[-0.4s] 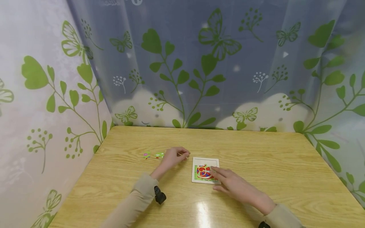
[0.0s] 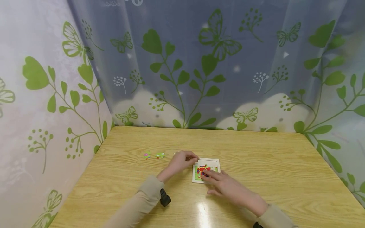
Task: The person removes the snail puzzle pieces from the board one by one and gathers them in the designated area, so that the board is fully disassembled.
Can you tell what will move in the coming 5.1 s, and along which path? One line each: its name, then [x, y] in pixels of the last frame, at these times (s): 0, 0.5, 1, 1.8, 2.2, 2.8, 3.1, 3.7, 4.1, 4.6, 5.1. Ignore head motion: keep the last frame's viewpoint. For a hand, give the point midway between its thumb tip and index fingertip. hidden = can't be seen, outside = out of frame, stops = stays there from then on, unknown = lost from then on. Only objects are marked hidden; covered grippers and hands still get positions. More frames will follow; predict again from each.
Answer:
red puzzle piece with green edge: [200, 169] [200, 169] [200, 169] [200, 168] [200, 168] [195, 162] [190, 160] [173, 160] [157, 162] [145, 165] [146, 166]
left hand: [197, 157] [198, 160] [198, 160] [199, 163] [198, 163] [194, 157] [188, 155] [170, 155] [156, 156] [145, 159] [146, 161]

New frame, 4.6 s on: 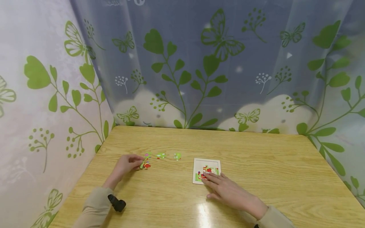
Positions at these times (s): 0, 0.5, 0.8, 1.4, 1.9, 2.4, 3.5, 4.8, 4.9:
left hand: [146, 159] [147, 161] [146, 157] [157, 148] [175, 150] [193, 152] [208, 159] [209, 163] [209, 164]
right hand: [204, 184] [204, 183] [204, 183] [204, 182] [209, 181] [211, 183] stops

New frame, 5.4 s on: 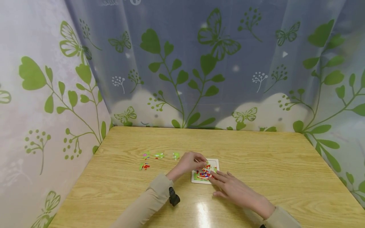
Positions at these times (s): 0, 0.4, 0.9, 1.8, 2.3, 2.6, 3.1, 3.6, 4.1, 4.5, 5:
red and purple striped center puzzle piece: [206, 168] [204, 167] [194, 165] [170, 166] [159, 166] stops
left hand: [206, 161] [202, 159] [193, 158] [170, 158] [160, 158] [160, 160] [160, 160] [166, 153] [179, 153] [191, 153] [205, 156]

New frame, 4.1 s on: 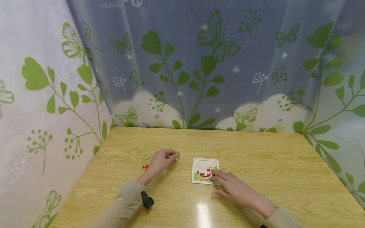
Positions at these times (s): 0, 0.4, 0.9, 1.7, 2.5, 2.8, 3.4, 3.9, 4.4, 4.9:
white and green puzzle piece with red tab: [212, 170] [212, 170] [212, 170] [212, 170] [212, 170] [213, 170] [213, 171] [210, 169] [198, 167] [183, 164]
left hand: [179, 153] [191, 153] [205, 156] [211, 160] [211, 162] [211, 163] [212, 165] [209, 162] [198, 160] [183, 157]

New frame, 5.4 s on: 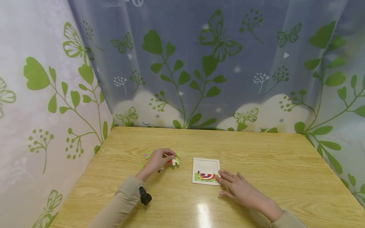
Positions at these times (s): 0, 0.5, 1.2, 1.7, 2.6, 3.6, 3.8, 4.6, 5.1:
left hand: [176, 155] [175, 155] [177, 161] [178, 162] [188, 158] [200, 164] [200, 165] [201, 167] [199, 169]

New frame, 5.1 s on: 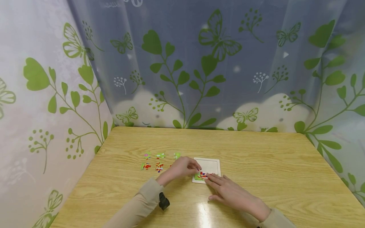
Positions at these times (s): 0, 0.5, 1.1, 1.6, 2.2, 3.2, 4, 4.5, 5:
green corner puzzle piece with red and purple tabs: [198, 176] [198, 175] [187, 174] [170, 175] [150, 177] [140, 180] stops
left hand: [199, 168] [198, 166] [187, 165] [171, 165] [152, 167] [145, 174] [149, 159] [165, 154] [184, 155]

